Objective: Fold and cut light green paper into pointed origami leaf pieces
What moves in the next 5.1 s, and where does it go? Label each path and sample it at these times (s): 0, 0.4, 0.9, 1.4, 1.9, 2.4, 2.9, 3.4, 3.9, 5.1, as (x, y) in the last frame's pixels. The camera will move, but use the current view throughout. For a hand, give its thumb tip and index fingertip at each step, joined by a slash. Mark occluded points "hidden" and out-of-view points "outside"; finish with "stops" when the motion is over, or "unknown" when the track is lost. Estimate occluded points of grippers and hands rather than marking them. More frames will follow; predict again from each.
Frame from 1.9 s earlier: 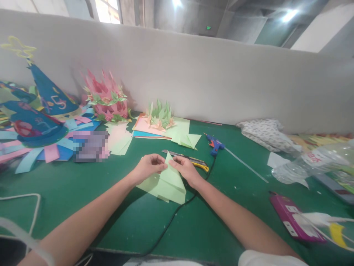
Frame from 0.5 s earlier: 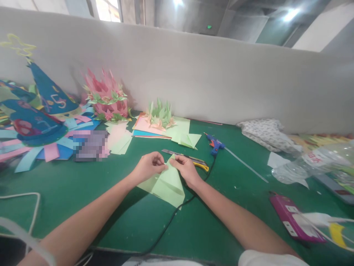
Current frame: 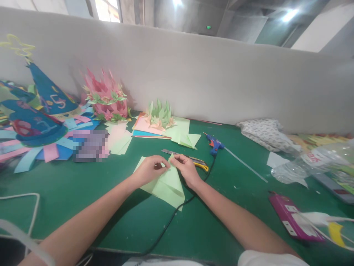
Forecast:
light green paper sheet: (170, 182) (170, 182) (170, 181) (170, 181) (170, 182) (170, 179) (170, 178) (160, 164) (166, 156) (158, 176)
left hand: (166, 168)/(169, 168) (165, 170)/(170, 168) (165, 170)/(171, 168) (165, 171)/(174, 167) (166, 171)/(175, 168) (164, 164)/(170, 159) (164, 166)/(171, 155) (153, 152)/(155, 141) (159, 153)/(154, 137) (158, 163)/(164, 163)
right hand: (171, 159)/(171, 160) (171, 158)/(170, 160) (171, 156)/(171, 158) (172, 156)/(171, 158) (173, 156)/(172, 157) (170, 158)/(170, 159) (170, 160)/(172, 162) (171, 160)/(174, 164) (170, 162)/(172, 153) (166, 185)/(161, 181)

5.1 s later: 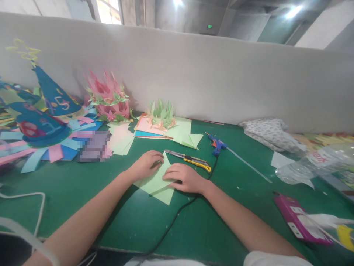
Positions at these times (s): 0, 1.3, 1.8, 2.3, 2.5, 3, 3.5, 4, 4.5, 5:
left hand: (161, 163)/(166, 164) (158, 169)/(165, 171) (159, 170)/(167, 169) (159, 169)/(166, 170) (159, 169)/(166, 170) (157, 168)/(165, 170) (158, 168)/(163, 171) (159, 168)/(164, 170) stops
right hand: (169, 185)/(163, 181) (168, 170)/(168, 164) (167, 169)/(169, 169) (169, 179)/(161, 178) (169, 178)/(159, 178) (167, 179)/(159, 177) (162, 185)/(154, 178) (158, 188)/(150, 182) (169, 179)/(163, 178) (177, 175)/(172, 177)

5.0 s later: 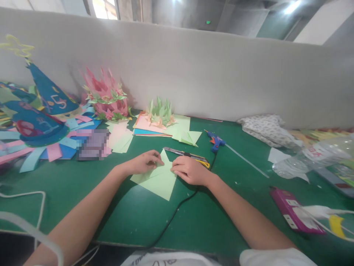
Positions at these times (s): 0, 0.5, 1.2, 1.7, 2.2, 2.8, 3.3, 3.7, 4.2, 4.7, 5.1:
yellow utility knife: (189, 155) (189, 155) (189, 155) (188, 155) (187, 154) (187, 158) (187, 161) (188, 164) (191, 165) stops
left hand: (156, 166)/(165, 166) (159, 172)/(167, 165) (159, 172)/(167, 166) (157, 174)/(168, 165) (153, 176)/(165, 169) (153, 175)/(162, 171) (161, 163)/(167, 164) stops
right hand: (176, 172)/(172, 173) (175, 171)/(167, 168) (168, 176)/(164, 174) (181, 163)/(178, 166) (185, 155)/(177, 150) (184, 160)/(175, 159) (179, 163)/(174, 163) (180, 167)/(175, 166) (182, 167)/(177, 167) (180, 169)/(175, 168) (180, 170)/(177, 171)

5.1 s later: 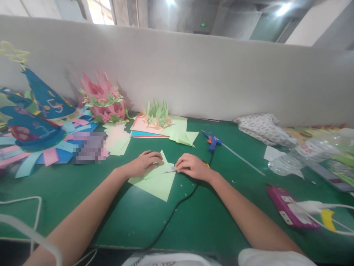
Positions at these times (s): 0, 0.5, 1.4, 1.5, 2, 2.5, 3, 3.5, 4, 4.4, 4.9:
yellow utility knife: (187, 168) (185, 169) (181, 172) (180, 173) (176, 173) (175, 173) (172, 174) (172, 173) (170, 173) (169, 173) (165, 179)
left hand: (157, 165)/(164, 165) (157, 165)/(164, 165) (149, 169)/(163, 168) (149, 170)/(163, 168) (147, 170)/(163, 168) (148, 169)/(163, 168) (147, 169)/(162, 168) (148, 177)/(163, 167) (146, 178)/(163, 168) (148, 175)/(162, 167) (149, 170)/(162, 168)
right hand: (178, 171)/(174, 172) (176, 172)/(172, 173) (177, 175)/(167, 175) (177, 175)/(167, 175) (175, 175)/(165, 176) (174, 176)/(165, 176) (173, 176)/(162, 177) (172, 177)/(162, 177) (170, 175)/(161, 176) (171, 175)/(161, 177) (173, 179)/(163, 182)

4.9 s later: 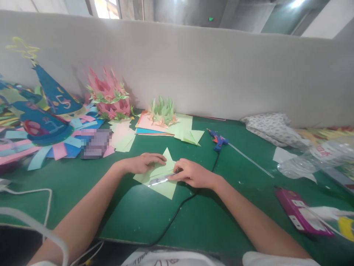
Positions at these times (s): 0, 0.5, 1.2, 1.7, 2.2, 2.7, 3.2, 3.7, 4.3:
light green paper sheet: (164, 168) (168, 166) (170, 162) (181, 141) (188, 134) stops
yellow utility knife: (172, 177) (190, 153) (198, 156) stops
light green paper offcut strip: hidden hidden (157, 162) (144, 138) (130, 137) (127, 140) stops
light green paper sheet: (159, 185) (159, 185) (159, 185) (159, 185) (159, 185) (160, 173) (161, 171) (166, 156) (171, 165)
left hand: (154, 167)/(168, 165) (165, 176)/(169, 158) (165, 174)/(173, 160) (141, 140)/(142, 136) (128, 142)/(129, 141) (160, 177)/(168, 156) (168, 167)/(169, 159) (161, 147)/(160, 147) (167, 150)/(171, 156)
right hand: (179, 177)/(168, 180) (189, 153)/(184, 148) (176, 163)/(169, 154) (193, 144)/(191, 144) (194, 143)/(193, 137) (170, 178)/(166, 163) (177, 164)/(170, 155) (180, 154)/(183, 146) (174, 162)/(169, 159)

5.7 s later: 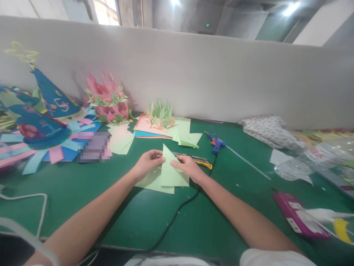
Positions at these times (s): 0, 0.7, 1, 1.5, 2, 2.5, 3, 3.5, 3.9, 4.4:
light green paper sheet: (173, 171) (172, 171) (172, 171) (172, 171) (175, 178) (175, 179) (175, 181) (175, 182) stops
left hand: (167, 158)/(164, 155) (166, 159)/(165, 155) (166, 159)/(164, 155) (167, 159)/(164, 155) (172, 167)/(167, 165) (170, 167)/(173, 167) (170, 169)/(174, 169) (170, 170)/(175, 167) stops
right hand: (171, 162)/(171, 164) (170, 163)/(171, 164) (170, 163)/(171, 164) (170, 163)/(171, 164) (174, 158)/(173, 161) (174, 158)/(176, 161) (175, 155)/(177, 161) stops

